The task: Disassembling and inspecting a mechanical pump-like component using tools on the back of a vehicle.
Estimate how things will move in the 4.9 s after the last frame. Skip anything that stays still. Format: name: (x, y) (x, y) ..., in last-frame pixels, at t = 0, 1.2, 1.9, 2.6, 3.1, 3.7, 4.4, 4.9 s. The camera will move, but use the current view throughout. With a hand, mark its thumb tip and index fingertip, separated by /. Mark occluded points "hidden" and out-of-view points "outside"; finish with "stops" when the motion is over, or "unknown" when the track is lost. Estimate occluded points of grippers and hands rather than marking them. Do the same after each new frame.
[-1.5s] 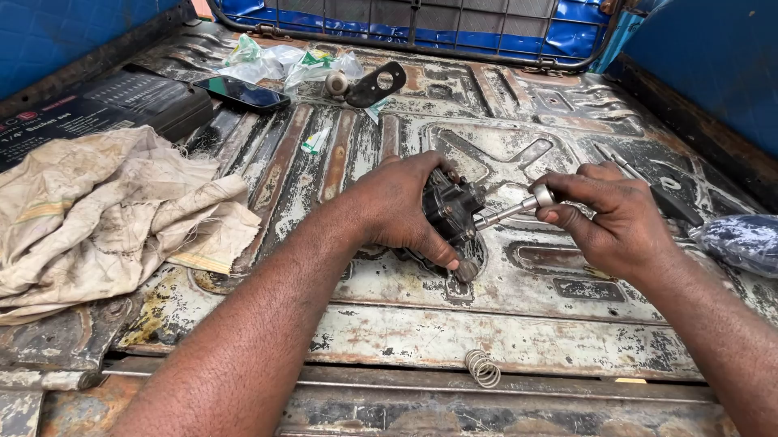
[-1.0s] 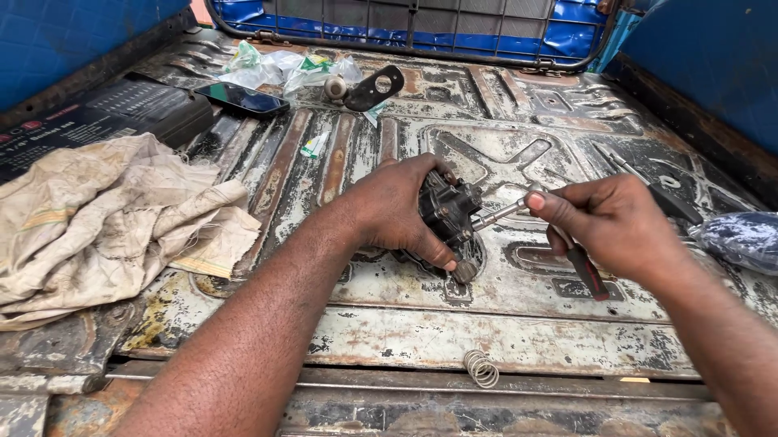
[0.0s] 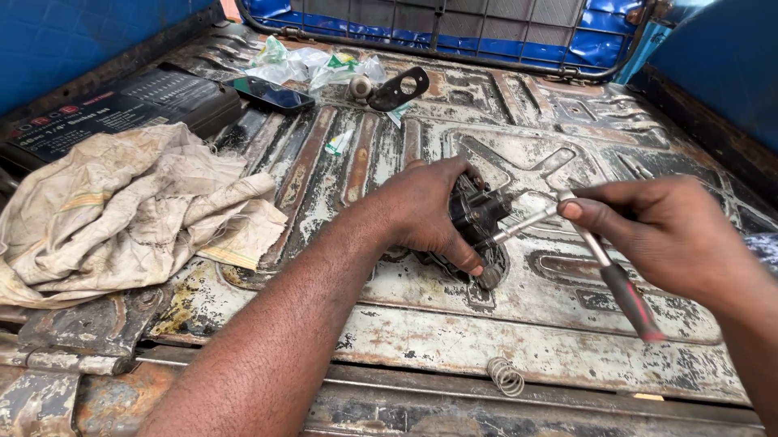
ratchet wrench with red and black handle: (569, 206) (564, 209) (560, 209) (562, 214) stops
left hand: (477, 282)/(470, 178) (511, 272)/(495, 187) (525, 253)/(505, 231) (515, 259)/(507, 234) (510, 255)/(506, 233) (474, 293)/(495, 171) (478, 287)/(484, 187) (474, 287)/(480, 187)
right hand: (577, 222)/(577, 211) (578, 229)/(569, 205) (577, 226)/(560, 195) (564, 242)/(536, 205) (566, 247)/(538, 206) (563, 245)/(541, 199) (568, 245)/(537, 207) (564, 239)/(535, 201)

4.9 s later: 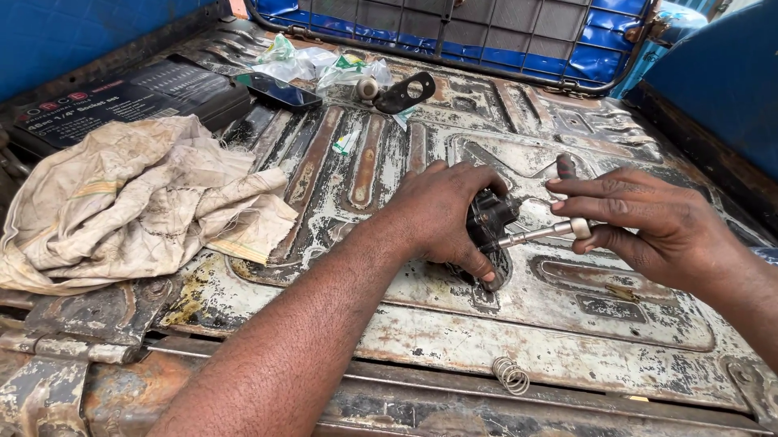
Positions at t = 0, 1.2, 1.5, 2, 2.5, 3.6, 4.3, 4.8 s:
black metal pump assembly: (484, 227) (484, 226) (483, 225) (467, 247) (472, 247) (483, 228) stops
ratchet wrench with red and black handle: (579, 227) (592, 202) (564, 196) (562, 188) (568, 191) (561, 186) (562, 187) (566, 198)
left hand: (491, 292)/(498, 193) (506, 283)/(505, 189) (502, 284)/(503, 188) (523, 218)/(510, 204) (525, 219)/(514, 203) (492, 279)/(516, 172) (489, 283)/(525, 162) (492, 285)/(521, 152)
right hand: (579, 248)/(553, 210) (589, 229)/(584, 196) (561, 223)/(543, 183) (572, 209)/(565, 208) (580, 216)/(561, 201) (558, 209)/(575, 210) (570, 215)/(555, 173) (581, 213)/(543, 181)

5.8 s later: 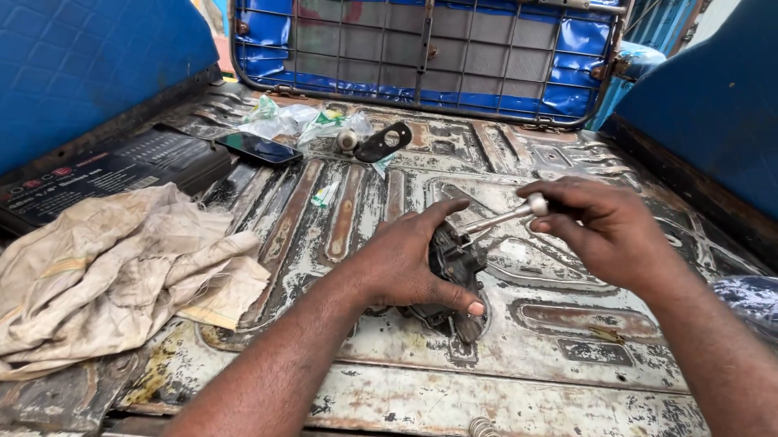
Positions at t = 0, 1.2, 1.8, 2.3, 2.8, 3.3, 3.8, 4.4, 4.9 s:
black metal pump assembly: (451, 267) (438, 279) (438, 281) (435, 282) stops
ratchet wrench with red and black handle: (536, 205) (508, 201) (507, 204) (504, 203) (507, 211) (506, 212) stops
left hand: (477, 315)/(460, 205) (495, 233)/(490, 208) (493, 232)/(490, 206) (496, 231)/(493, 206) (488, 240)/(492, 212) (477, 246)/(484, 217) (472, 246)/(482, 217) (461, 239)/(477, 217) (464, 238)/(477, 216)
right hand: (540, 222)/(523, 195) (514, 222)/(501, 186) (513, 225)/(497, 194) (508, 221)/(495, 192) (509, 231)/(499, 202) (502, 234)/(497, 204) stops

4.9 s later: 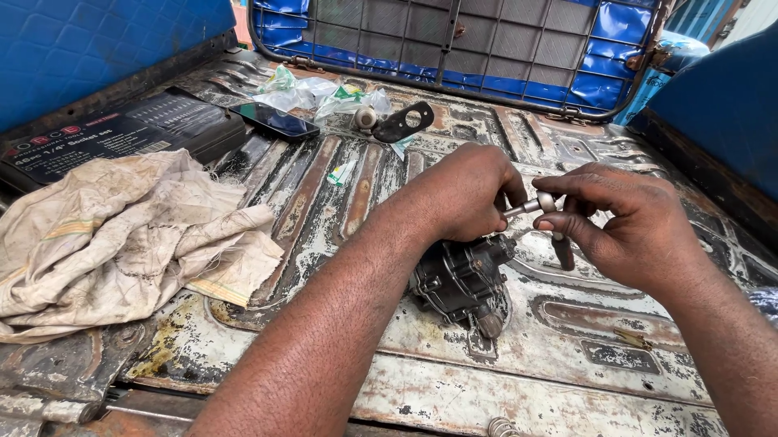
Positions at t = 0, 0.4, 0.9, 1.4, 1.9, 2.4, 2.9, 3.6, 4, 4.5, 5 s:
ratchet wrench with red and black handle: (546, 203) (544, 202) (545, 202) (547, 203) (542, 198) (540, 194) (538, 195) (532, 186) (544, 198) (538, 189) (522, 191)
left hand: (502, 228)/(517, 204) (501, 233)/(519, 205) (499, 232)/(520, 204) (512, 220)/(500, 221) (507, 233)/(505, 218) (507, 232)/(505, 218) (506, 235)/(502, 221) (504, 234)/(501, 218) (505, 234)/(502, 220) (507, 232)/(505, 220) (503, 227)/(497, 214)
right hand: (547, 228)/(540, 194) (543, 228)/(538, 192) (543, 226)/(536, 192) (547, 225)/(535, 194) (542, 213)/(549, 209) (539, 217)/(521, 184) (537, 211)/(557, 236) (529, 203)/(541, 190) (541, 221)/(513, 181) (527, 210)/(519, 175) (520, 180)/(539, 210)

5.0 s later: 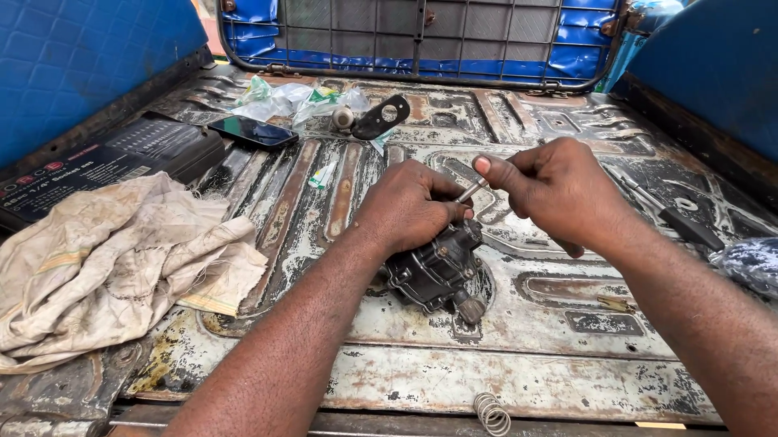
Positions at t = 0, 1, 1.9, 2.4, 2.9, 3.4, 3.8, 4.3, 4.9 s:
ratchet wrench with red and black handle: (485, 178) (526, 185) (515, 191) stops
left hand: (470, 215)/(465, 203) (498, 171)/(473, 211) (506, 227)/(500, 214) (505, 229)/(498, 218) stops
right hand: (479, 168)/(504, 195) (529, 208)/(518, 185) (524, 214)/(522, 193) (524, 211)/(527, 198) (517, 216)/(511, 192) (524, 214)/(505, 182) (522, 217)/(527, 204) (526, 211)/(513, 182) (526, 209)/(525, 200)

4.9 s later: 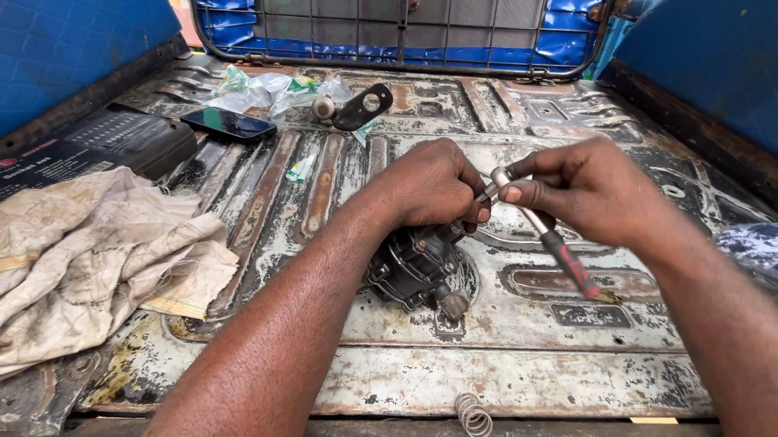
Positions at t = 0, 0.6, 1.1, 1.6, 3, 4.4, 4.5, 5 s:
right hand: (511, 198)/(511, 188) (502, 204)/(500, 177) (505, 199)/(503, 173) (501, 207)/(481, 176) (505, 212)/(487, 179) (505, 203)/(511, 186) (505, 204)/(485, 171) (498, 207)/(493, 181)

